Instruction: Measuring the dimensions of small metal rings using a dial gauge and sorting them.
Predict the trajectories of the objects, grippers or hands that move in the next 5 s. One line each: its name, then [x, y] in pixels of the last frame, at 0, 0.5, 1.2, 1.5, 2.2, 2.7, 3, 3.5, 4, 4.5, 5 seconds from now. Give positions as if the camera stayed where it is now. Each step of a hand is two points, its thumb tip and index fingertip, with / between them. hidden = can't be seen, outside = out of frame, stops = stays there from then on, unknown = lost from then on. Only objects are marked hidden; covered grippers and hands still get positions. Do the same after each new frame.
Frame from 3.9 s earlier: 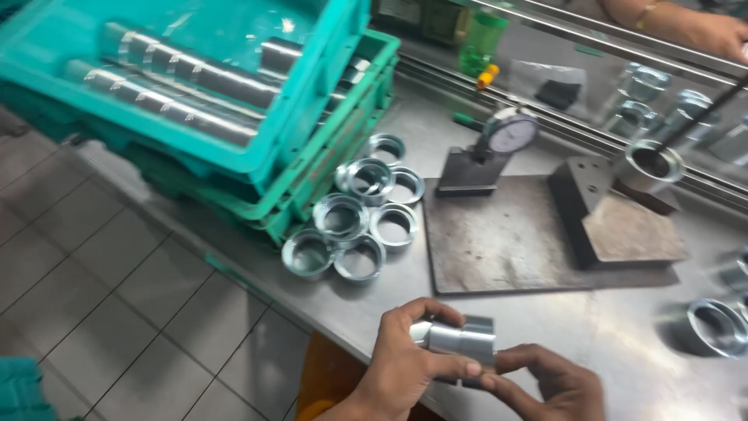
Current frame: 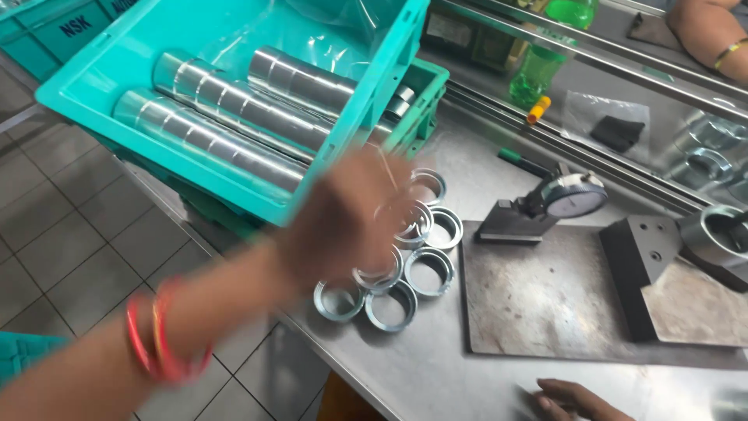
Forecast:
stack of steel rings: [376, 267] [370, 264] [332, 259] outside [237, 51] [223, 49] stops
stack of steel rings: [408, 222] [408, 230] [431, 263] [431, 269] [436, 270] [446, 262] [451, 60] [353, 54] [352, 60] stops
stack of steel rings: [439, 228] [439, 228] [439, 228] [439, 228] [439, 228] [439, 228] [439, 228] [439, 228] [439, 228] [433, 277] [401, 219]
stack of steel rings: [339, 297] [339, 297] [339, 297] [339, 297] [339, 297] [339, 297] [339, 297] [339, 297] [339, 297] [329, 310] [353, 316]
left hand: [401, 207]/[411, 168] [383, 344]/[411, 293] [334, 298]/[351, 242] outside [249, 16]/[228, 22] [306, 172]/[297, 134] [277, 187]/[261, 164] [262, 178]/[256, 181] [267, 184]/[262, 184] [370, 353]/[363, 314] [372, 347]/[385, 308]

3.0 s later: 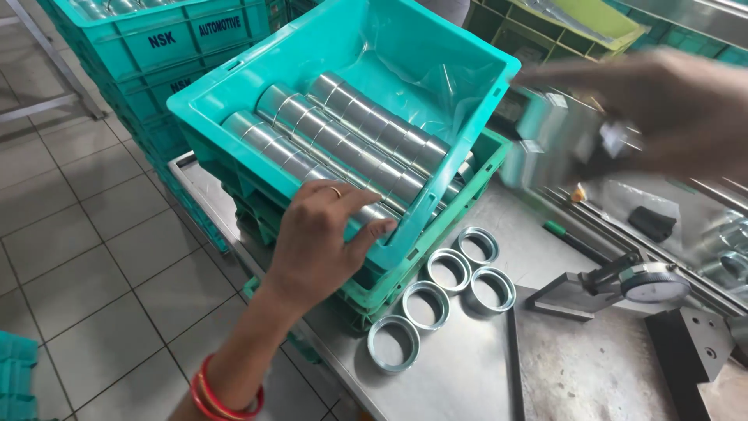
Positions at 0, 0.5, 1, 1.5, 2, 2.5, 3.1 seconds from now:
stack of steel rings: [559, 143] [435, 114] stops
stack of steel rings: [491, 290] [491, 290] [491, 290] [479, 328] [457, 268] [483, 307] [531, 102]
stack of steel rings: [393, 344] [393, 344] [393, 344] [387, 345] [415, 354] [425, 304] [445, 330]
left hand: [392, 223]/[376, 200] [382, 214]/[372, 215] [383, 219]/[377, 218] [423, 395]/[421, 354] [429, 389]/[452, 352] [428, 345]/[461, 296] [450, 378]/[487, 336]
right hand: [562, 184]/[513, 84] [451, 116]/[405, 101] [470, 117]/[432, 98] [483, 350]/[466, 303] [463, 299]/[438, 243] [475, 329]/[477, 269] [529, 140]/[514, 63]

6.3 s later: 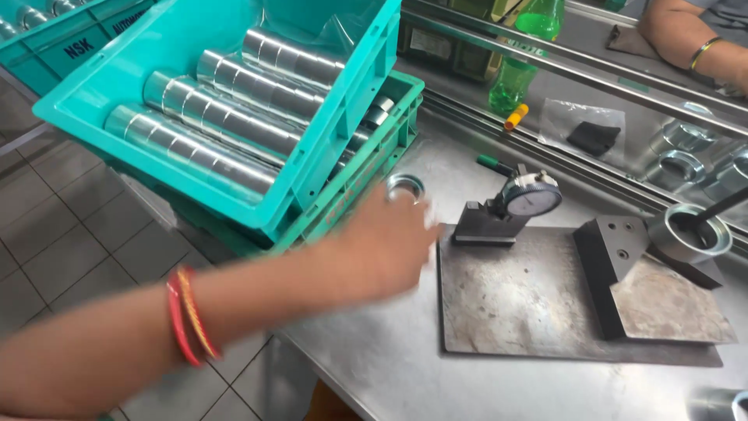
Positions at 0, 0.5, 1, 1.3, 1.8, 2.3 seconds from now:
shiny steel ring: [404, 189] [400, 187] [364, 111] [204, 4] [214, 50] hidden
left hand: [418, 251]/[424, 225] [412, 210]/[431, 184] [369, 108]/[380, 68] [220, 24]/outside [211, 53]/[207, 30] [215, 72]/[213, 57]
right hand: [696, 37]/[701, 43] [709, 28]/[715, 39] unknown

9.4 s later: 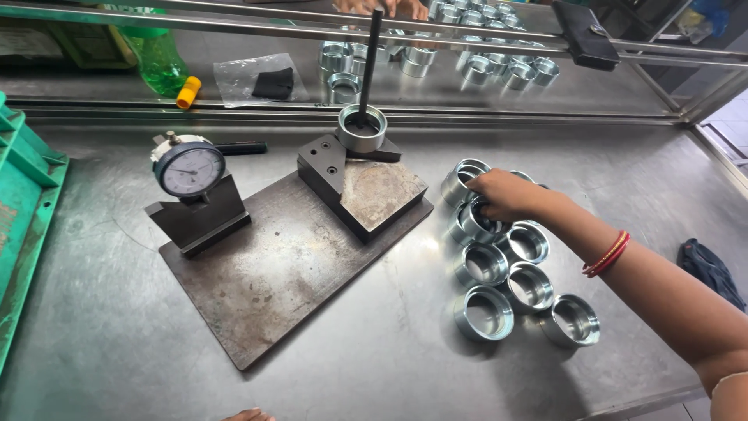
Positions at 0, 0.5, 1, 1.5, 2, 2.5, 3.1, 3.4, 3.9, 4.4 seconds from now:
shiny steel ring: hidden [535, 199] [552, 204] [554, 213] [554, 213] [554, 213] [568, 185] [572, 188] hidden hidden
shiny steel ring: [482, 218] [499, 229] [499, 229] [490, 224] [456, 305] [436, 365] [431, 360] stops
shiny steel ring: [470, 175] [470, 175] [470, 175] [477, 185] [439, 259] [425, 301] stops
shiny steel ring: hidden hidden hidden hidden [491, 239] [491, 239] [496, 228] [515, 254] [469, 271] [337, 391]
right hand: [487, 209]/[468, 190] [515, 199]/[512, 177] [527, 187]/[538, 169] [495, 216]/[478, 198] [458, 296]/[443, 284] [497, 243]/[495, 232] [544, 200]/[550, 196] [561, 211]/[563, 199] [494, 241]/[486, 230] [453, 192]/[452, 184]

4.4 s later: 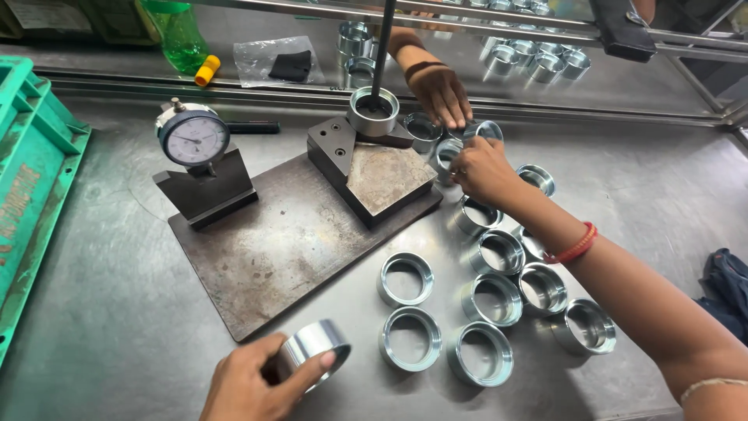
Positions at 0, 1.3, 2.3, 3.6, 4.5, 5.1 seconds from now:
shiny steel ring: [313, 354] [300, 396] [301, 384] [208, 207] [219, 190] [230, 187]
shiny steel ring: [483, 137] [514, 155] [514, 155] hidden hidden hidden
shiny steel ring: [451, 159] [462, 163] [597, 234] hidden hidden hidden
left hand: [329, 355]/[307, 357] [307, 420]/outside outside/[297, 406] [194, 236]/[172, 214] [209, 210]/[165, 159] [219, 201]/[167, 157]
right hand: [453, 180]/[453, 172] [433, 160]/[430, 143] [577, 233]/[584, 217] [227, 206]/[222, 195] [246, 194]/[246, 195] [254, 194]/[255, 193]

